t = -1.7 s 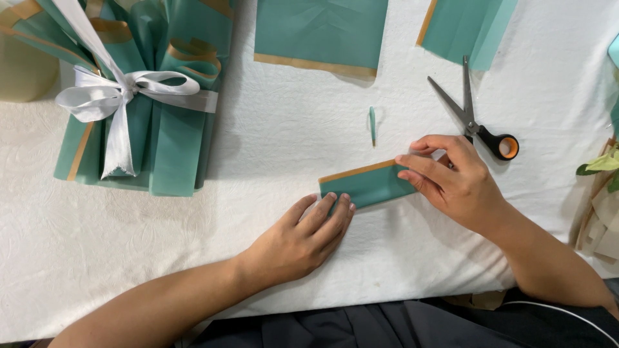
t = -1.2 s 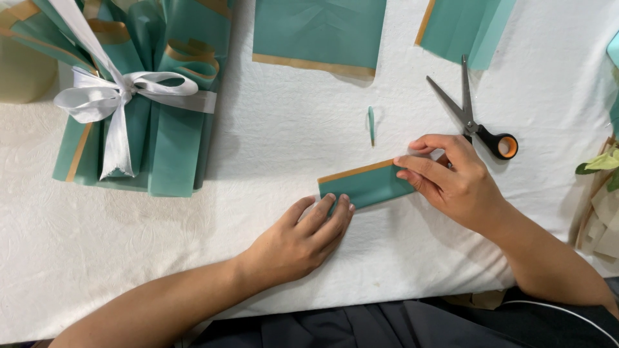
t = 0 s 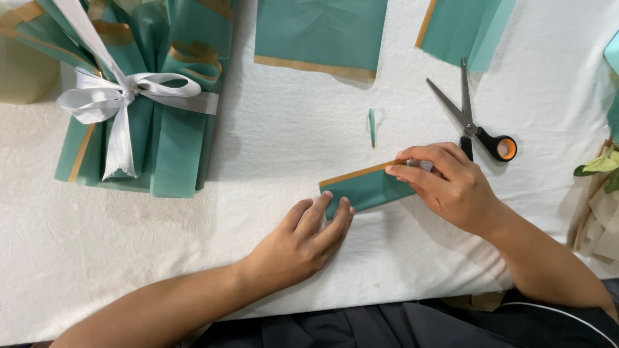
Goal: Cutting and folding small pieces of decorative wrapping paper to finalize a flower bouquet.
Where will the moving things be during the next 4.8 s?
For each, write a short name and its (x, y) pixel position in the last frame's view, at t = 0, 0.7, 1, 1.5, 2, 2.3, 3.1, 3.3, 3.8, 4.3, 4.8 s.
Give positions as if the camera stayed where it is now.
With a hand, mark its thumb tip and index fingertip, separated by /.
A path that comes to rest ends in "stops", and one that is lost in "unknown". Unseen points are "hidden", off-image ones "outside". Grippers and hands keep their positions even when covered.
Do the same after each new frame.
left hand: (335, 230)/(353, 210) (340, 232)/(360, 206) (343, 237)/(365, 202) (346, 229)/(362, 207) (341, 225)/(364, 207) (343, 225)/(354, 210) (323, 233)/(330, 227) (352, 245)/(369, 211) (351, 242)/(347, 210) (332, 234)/(330, 218) (345, 216)/(353, 203)
right hand: (401, 170)/(391, 166) (400, 184)/(385, 188) (405, 193)/(378, 200) (396, 198)/(369, 206) (402, 190)/(370, 204) (404, 189)/(382, 205) (439, 182)/(424, 203) (424, 201)/(373, 203) (415, 192)/(382, 206) (422, 188)/(422, 193) (404, 198)/(396, 189)

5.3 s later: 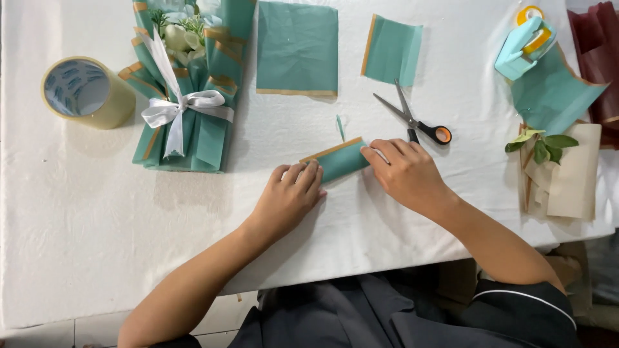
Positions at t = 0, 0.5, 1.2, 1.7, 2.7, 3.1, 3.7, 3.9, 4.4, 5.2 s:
folded teal paper strip with gold edge: (338, 161) (338, 158) (358, 154) (342, 135) (317, 134) (315, 135) (311, 136) (312, 139) (317, 138) (353, 152)
black and orange scissors: (411, 123) (411, 123) (411, 123) (411, 123) (414, 122) (420, 128) (379, 158) (363, 157) (366, 160) (440, 133)
left hand: (322, 187)/(320, 168) (312, 179)/(319, 170) (396, 156)/(411, 156) (367, 140)/(368, 151) (361, 137)/(344, 129) (360, 134)/(343, 125) (351, 141)/(341, 137) (355, 144)/(348, 141) (361, 150)/(352, 141) (391, 178)/(379, 152)
right hand: (376, 156)/(367, 151) (363, 161)/(358, 158) (397, 161)/(395, 159) (378, 144)/(382, 123) (435, 142)/(437, 126) (422, 157)/(440, 137) (364, 197)/(363, 160) (349, 199)/(354, 166) (352, 201)/(357, 177) (392, 154)/(410, 138)

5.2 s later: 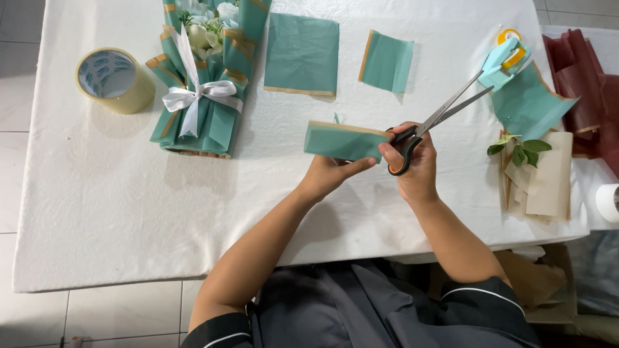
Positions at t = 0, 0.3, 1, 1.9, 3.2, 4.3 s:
folded teal paper strip with gold edge: (346, 141) (350, 142) (364, 138) (364, 137) (356, 141) (352, 147)
black and orange scissors: (423, 129) (425, 130) (444, 125) (445, 124) (406, 115) (376, 121)
left hand: (379, 160)/(369, 141) (342, 130)/(359, 119) (351, 137)/(351, 108) (351, 135)/(345, 111) (335, 147)/(321, 106) (330, 156)/(336, 143)
right hand: (381, 145)/(396, 132) (382, 145)/(398, 132) (397, 139)/(415, 125) (399, 136)/(416, 124) (381, 136)/(394, 123) (369, 145)/(378, 128)

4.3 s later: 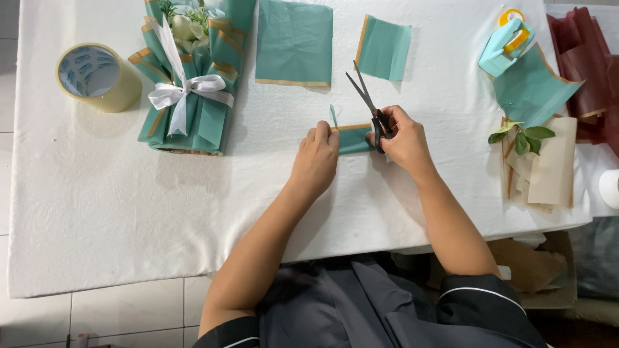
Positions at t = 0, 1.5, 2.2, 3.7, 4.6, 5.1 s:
black and orange scissors: (374, 112) (432, 140) stops
left hand: (328, 149)/(333, 136) (338, 145)/(341, 140) (338, 145)/(339, 141) (325, 157)/(342, 139) (319, 149)/(337, 120) (337, 154)/(338, 120)
right hand: (368, 137)/(377, 119) (362, 147)/(355, 149) (349, 153)/(351, 153) (376, 146)/(374, 151) (361, 141)/(367, 112) (351, 150)/(363, 108)

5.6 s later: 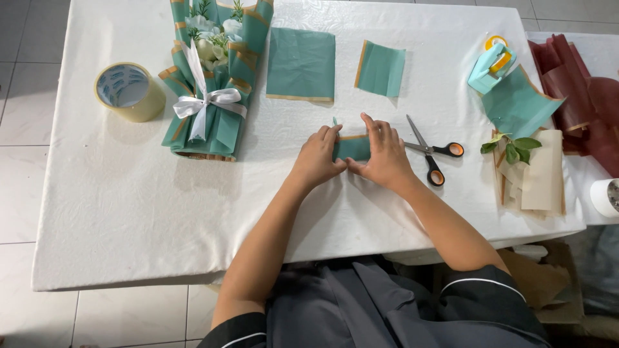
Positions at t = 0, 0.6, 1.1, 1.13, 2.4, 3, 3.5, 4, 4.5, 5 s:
folded teal paper strip with gold edge: (352, 148) (350, 149) (348, 146) (349, 146) (355, 141) (322, 129) (304, 120) (293, 117) (309, 127) (313, 126)
black and orange scissors: (427, 150) (427, 150) (427, 150) (427, 150) (427, 150) (428, 152) (379, 173) (340, 153) (351, 150) (354, 150)
left hand: (338, 161)/(339, 128) (317, 165)/(338, 128) (322, 164)/(340, 135) (324, 164)/(341, 136) (374, 159)/(373, 149) (349, 138)/(351, 133) (341, 131)/(333, 122) (330, 126)/(320, 127) (347, 136)/(337, 135) (348, 135)/(339, 135)
right hand: (347, 163)/(364, 115) (365, 161)/(365, 125) (371, 145)/(374, 120) (368, 146)/(372, 120) (384, 154)/(398, 126) (448, 172)/(438, 146) (396, 195)/(389, 178) (328, 190)/(332, 161) (341, 182)/(342, 158) (344, 181)/(342, 158)

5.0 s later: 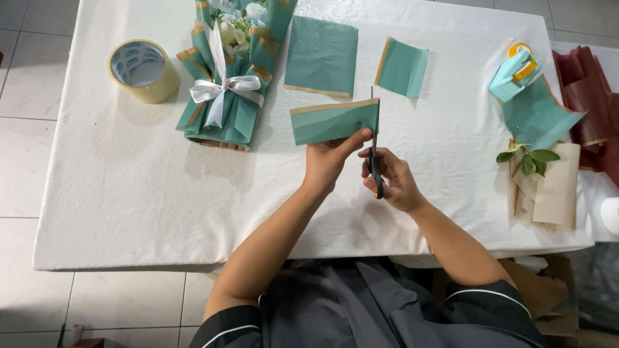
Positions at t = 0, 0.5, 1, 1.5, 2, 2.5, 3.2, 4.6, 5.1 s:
folded teal paper strip with gold edge: (335, 121) (335, 120) (339, 120) (336, 121) (335, 120) (341, 122) (343, 123) (349, 128) (348, 126)
left hand: (371, 132)/(361, 132) (370, 131)/(361, 130) (374, 132)/(363, 130) (373, 129)/(362, 129) (373, 128)/(362, 124) (370, 137)/(363, 130) (363, 130)/(354, 115) (373, 134)/(361, 122) (374, 133)/(361, 122)

